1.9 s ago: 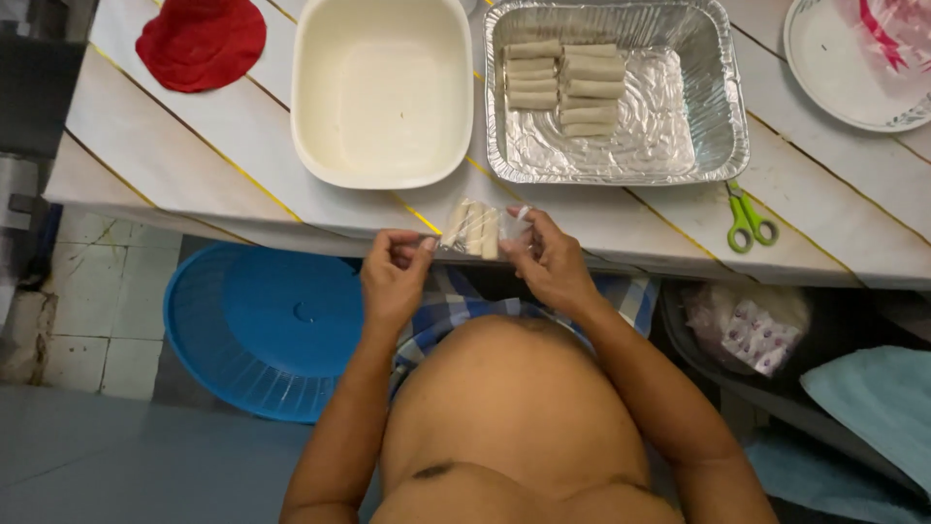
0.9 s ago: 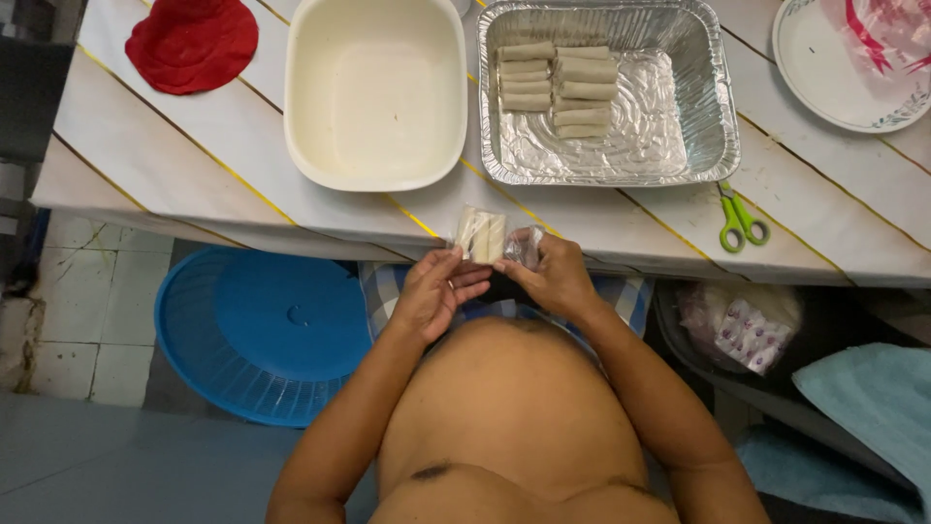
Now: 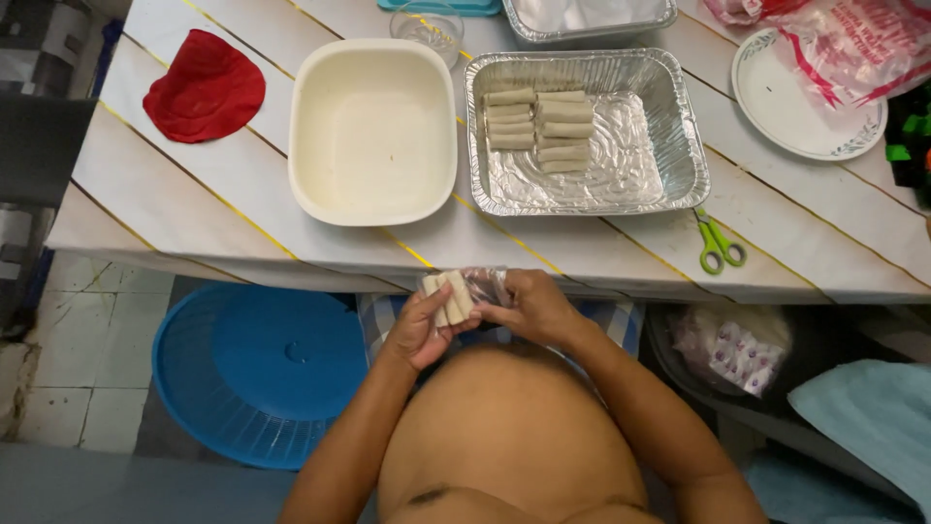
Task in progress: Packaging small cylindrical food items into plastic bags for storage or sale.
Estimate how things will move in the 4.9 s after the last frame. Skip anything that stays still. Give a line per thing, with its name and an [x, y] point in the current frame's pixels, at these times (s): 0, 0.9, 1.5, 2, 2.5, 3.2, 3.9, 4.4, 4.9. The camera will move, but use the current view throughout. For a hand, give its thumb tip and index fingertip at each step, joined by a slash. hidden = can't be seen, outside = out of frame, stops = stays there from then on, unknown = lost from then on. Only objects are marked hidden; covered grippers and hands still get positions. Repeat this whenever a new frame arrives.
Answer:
clear plastic bag of rolls: [458, 294] [411, 280] [410, 275] [397, 279] [402, 275] [463, 261] [470, 244] stops
pale spring roll: [560, 96] hidden hidden hidden [505, 76] [532, 269] [514, 247] [504, 253] [508, 258]
left hand: [451, 288]/[459, 277] [390, 269]/[411, 262] [375, 262]/[413, 256] [363, 265]/[402, 261] [368, 261]/[403, 253] [448, 238]/[458, 242] [472, 242]/[446, 214] [507, 276]/[493, 263] [504, 275]/[499, 265]
right hand: [475, 311]/[506, 303] [544, 130]/[538, 99] [522, 99]/[503, 82] [508, 94]/[503, 89] [505, 84]/[510, 76] [530, 280]/[530, 260] [515, 265]/[520, 253] [514, 266]/[515, 254] [517, 278]/[515, 253]

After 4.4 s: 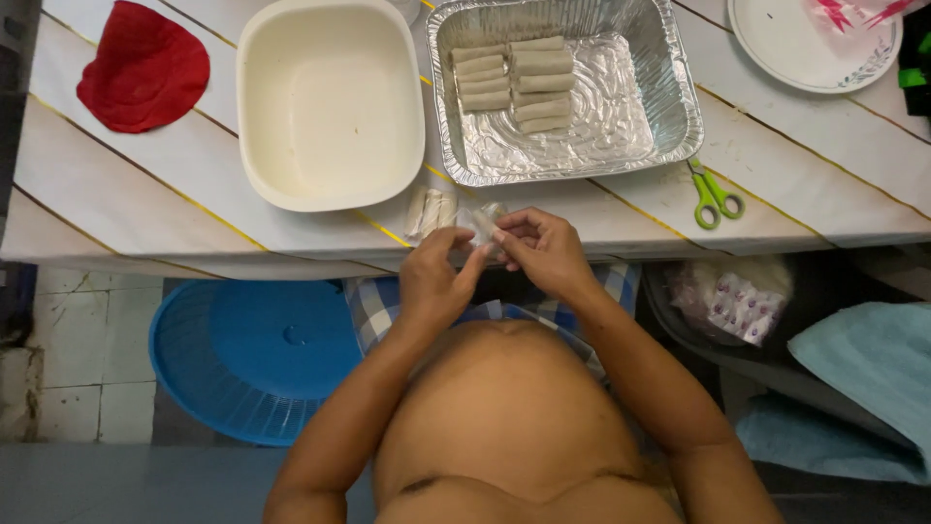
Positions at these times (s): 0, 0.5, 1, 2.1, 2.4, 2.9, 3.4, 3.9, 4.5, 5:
clear plastic bag of rolls: [442, 217] [443, 216] [442, 217] [442, 219] [445, 221] [453, 220] [450, 233] [453, 259] [440, 244] [436, 241]
pale spring roll: [484, 224] [488, 229] [471, 223] [456, 219] [456, 220] [465, 216] [456, 234] [441, 264] [440, 242] [437, 240]
left hand: [489, 249]/[473, 236] [487, 247]/[480, 238] [483, 263]/[481, 257] [493, 283]/[491, 278] [431, 243]/[410, 218] [430, 250]/[409, 228] [417, 248]/[434, 255] [411, 263]/[440, 236] [394, 245]/[411, 227] [400, 244]/[405, 223]
right hand: [497, 237]/[498, 224] [501, 249]/[498, 222] [486, 249]/[492, 232] [463, 247]/[478, 215] [464, 241]/[479, 217] [497, 225]/[500, 217] [478, 215]/[482, 216] [463, 222]/[472, 225] [485, 225]/[491, 227] [494, 226]/[496, 222]

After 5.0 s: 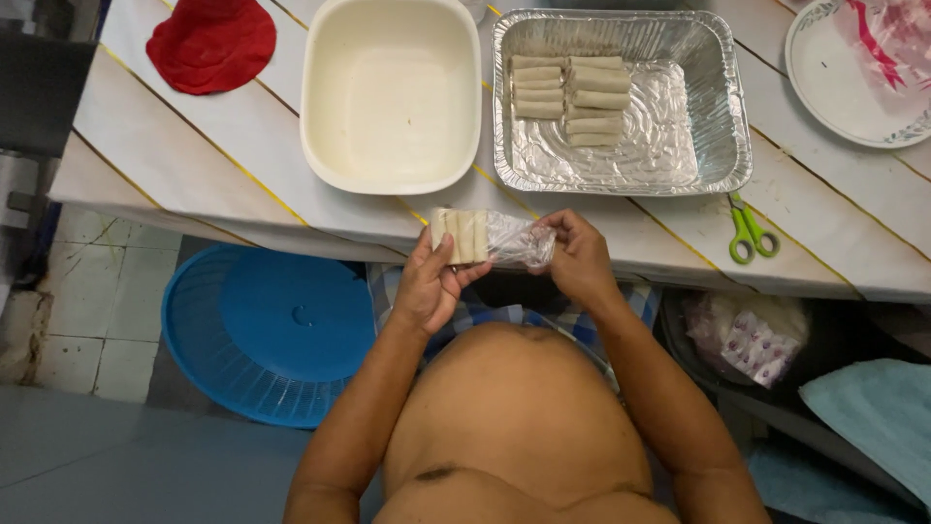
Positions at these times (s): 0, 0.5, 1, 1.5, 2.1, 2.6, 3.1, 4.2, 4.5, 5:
clear plastic bag of rolls: [479, 237] [473, 235] [475, 237] [476, 225] [469, 214] [468, 209] stops
pale spring roll: [480, 236] [477, 234] [480, 236] [479, 222] [475, 210] stops
pale spring roll: [537, 61] [537, 61] [537, 61] [537, 61] [537, 61] [537, 61] [537, 61] [530, 66] [533, 57] [561, 28]
left hand: [445, 235]/[451, 216] [474, 252]/[434, 214] [484, 263]/[420, 216] [477, 249]/[423, 200] [467, 245]/[427, 197] [462, 239]/[420, 194] stops
right hand: [538, 230]/[539, 227] [539, 227]/[537, 218] [546, 221]/[547, 216] [554, 219]/[554, 213] [611, 102]/[617, 93] [565, 55]/[562, 39] [532, 52]/[534, 42] [528, 57]/[538, 55] [530, 48]/[535, 47] outside/[549, 2]

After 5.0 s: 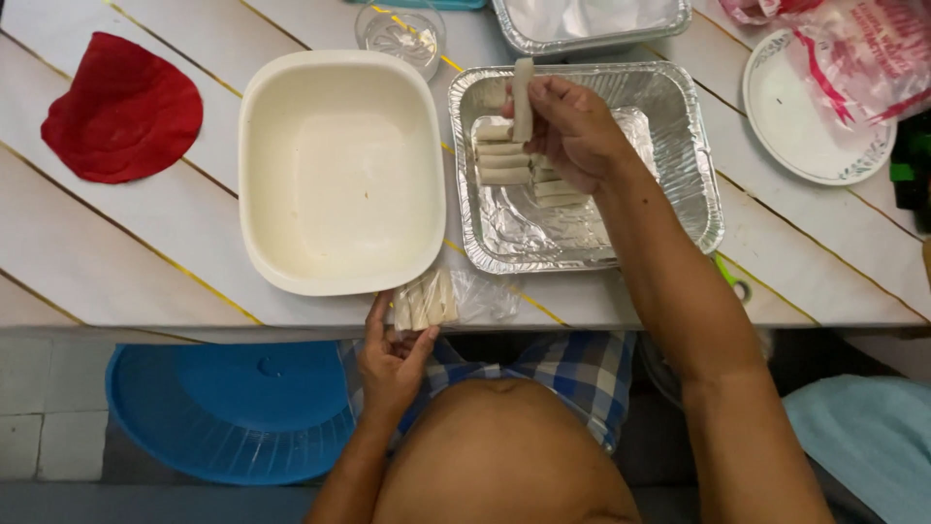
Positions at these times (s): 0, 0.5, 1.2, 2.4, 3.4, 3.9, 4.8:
clear plastic bag of rolls: [441, 297] [444, 298] [452, 309] [458, 312] [453, 317] stops
pale spring roll: [448, 294] [450, 294] [457, 305] stops
pale spring roll: [522, 100] [563, 160] [576, 298] [527, 317] [504, 327] [503, 329] [471, 311]
left hand: [434, 332]/[389, 288] [440, 343]/[384, 294] [441, 369]/[388, 325] [524, 380]/[523, 340] [526, 396]/[518, 359] [518, 398]/[509, 365] [530, 410]/[524, 383]
right hand: [531, 87]/[509, 91] [580, 157]/[549, 149] [589, 312]/[589, 278] [534, 322]/[528, 307] [513, 322]/[510, 314] [531, 349]/[512, 322] [494, 347]/[495, 320]

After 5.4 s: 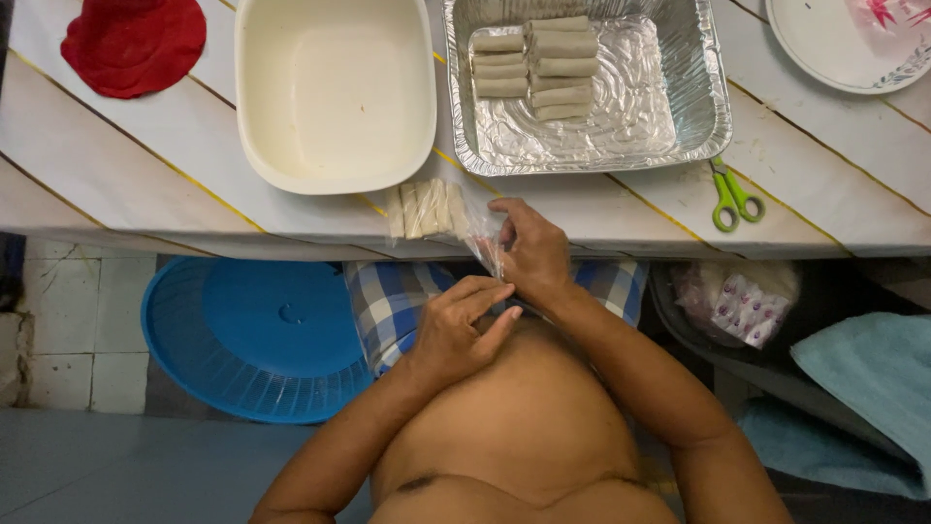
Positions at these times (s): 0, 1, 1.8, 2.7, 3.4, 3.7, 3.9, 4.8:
clear plastic bag of rolls: [441, 214] [438, 214] [441, 213] [440, 236] [441, 233] [443, 231] [452, 226] [462, 214]
pale spring roll: [457, 210] [453, 210] [458, 209] [451, 235] [453, 235] [453, 232] [466, 225] [478, 213]
left hand: [519, 308]/[514, 286] [518, 316]/[516, 298] [409, 255]/[390, 243] [437, 254]/[438, 247] [441, 262]/[430, 247] [432, 252]/[425, 245] [440, 261]/[432, 248] [437, 234]/[464, 241]
right hand: [479, 239]/[492, 208] [462, 239]/[472, 217] [469, 232]/[475, 221] [490, 278]/[500, 277] [491, 279]/[500, 280] [497, 256]/[503, 258] [523, 226]/[526, 226] [538, 224]/[539, 224]

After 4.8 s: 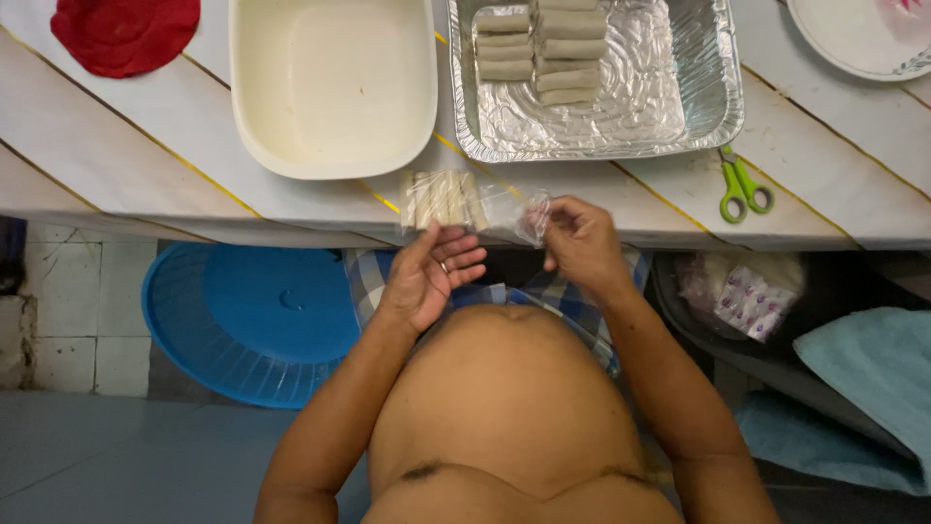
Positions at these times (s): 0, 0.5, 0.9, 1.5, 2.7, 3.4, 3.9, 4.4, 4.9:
pale spring roll: [473, 201] [473, 203] [473, 203] [473, 203] [478, 195] [479, 188] [480, 187] [484, 193] [512, 206]
left hand: [431, 222]/[459, 230] [451, 230]/[464, 229] [456, 231]/[463, 230] [472, 236]/[472, 237] [459, 225]/[471, 232] [460, 229]/[467, 235] [459, 231]/[467, 237] [456, 235]/[464, 241] [468, 240]/[472, 241]
right hand: [534, 213]/[535, 213] [517, 221]/[527, 214] [530, 228]/[516, 214] [507, 229]/[500, 240] [493, 223]/[507, 207] [493, 207]/[504, 193] [490, 210]/[507, 201] [492, 211]/[509, 203] [527, 224]/[542, 216]

